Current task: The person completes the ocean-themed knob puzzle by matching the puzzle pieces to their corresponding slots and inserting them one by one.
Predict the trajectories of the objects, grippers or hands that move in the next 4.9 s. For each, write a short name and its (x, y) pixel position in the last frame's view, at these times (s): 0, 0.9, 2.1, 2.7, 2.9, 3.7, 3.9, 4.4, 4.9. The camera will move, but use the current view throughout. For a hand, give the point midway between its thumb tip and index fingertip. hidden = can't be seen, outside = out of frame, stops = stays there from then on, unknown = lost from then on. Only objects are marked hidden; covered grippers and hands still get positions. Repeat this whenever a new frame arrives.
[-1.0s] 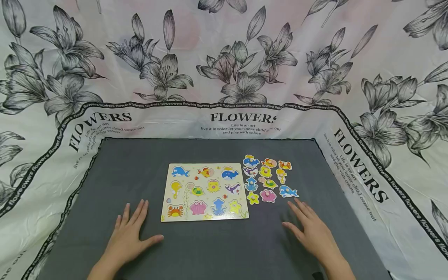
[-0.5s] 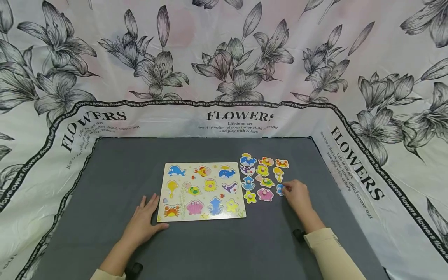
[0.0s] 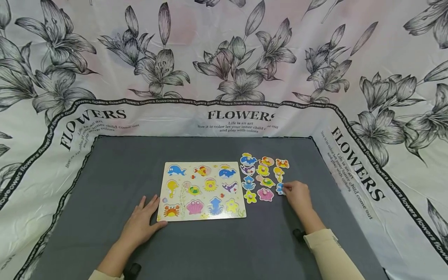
light blue dolphin puzzle piece: (282, 188) (273, 181) (260, 175) (249, 172) (245, 171) (231, 165) (228, 166) (216, 164) (209, 163)
right hand: (286, 185) (277, 179) (262, 173) (252, 170) (249, 169) (234, 164) (231, 165) (220, 163) (213, 161)

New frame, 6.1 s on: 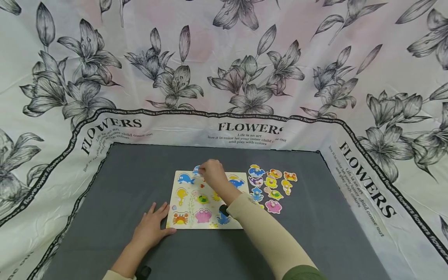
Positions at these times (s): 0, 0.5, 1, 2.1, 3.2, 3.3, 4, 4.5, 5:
light blue dolphin puzzle piece: (198, 170) (190, 171) (185, 175) stops
right hand: (202, 170) (194, 170) (190, 173) (186, 177) (197, 171) (212, 167) (278, 167) stops

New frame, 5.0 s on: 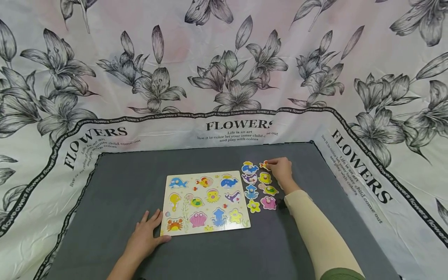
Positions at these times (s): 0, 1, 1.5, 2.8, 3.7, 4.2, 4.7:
orange and yellow fish puzzle piece: (265, 165) (253, 162) (246, 162) (219, 164) (202, 172) (200, 176) (201, 181)
right hand: (269, 162) (258, 159) (250, 160) (223, 161) (208, 169) (205, 173) (205, 178)

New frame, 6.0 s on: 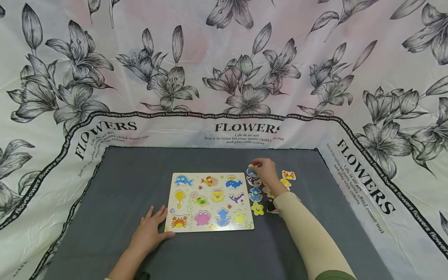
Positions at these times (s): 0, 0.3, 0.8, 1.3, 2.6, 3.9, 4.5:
blue whale puzzle piece with yellow spout: (252, 171) (253, 171) (253, 171) (252, 168) (240, 174) (233, 183) (233, 183)
right hand: (252, 164) (256, 169) (257, 169) (255, 167) (244, 172) (235, 180) (235, 181)

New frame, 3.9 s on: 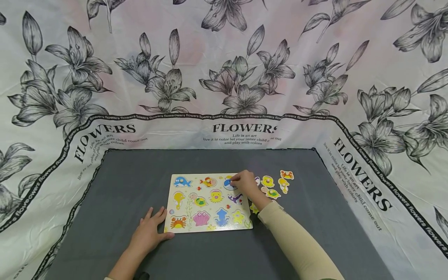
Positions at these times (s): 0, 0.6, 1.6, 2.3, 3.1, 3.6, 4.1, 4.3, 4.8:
yellow seahorse puzzle piece: (283, 185) (283, 185) (283, 185) (283, 184) (278, 177) (271, 175) (263, 173) (260, 172) (253, 172)
right hand: (233, 180) (233, 181) (282, 176) (284, 182) (279, 175) (273, 174) (265, 172) (262, 172) (254, 171)

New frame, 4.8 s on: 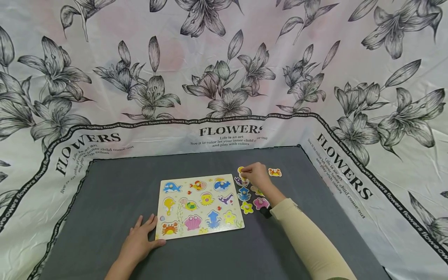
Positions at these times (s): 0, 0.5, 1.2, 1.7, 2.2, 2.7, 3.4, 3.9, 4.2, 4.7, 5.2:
yellow seahorse puzzle piece: (242, 173) (234, 173) (224, 175) (216, 176) (208, 177) (202, 178) (192, 181) (185, 186) (180, 188) (173, 193) (169, 200)
right hand: (244, 172) (236, 172) (226, 174) (218, 175) (211, 176) (204, 177) (193, 182) (186, 186) (182, 188) (175, 192) (171, 197)

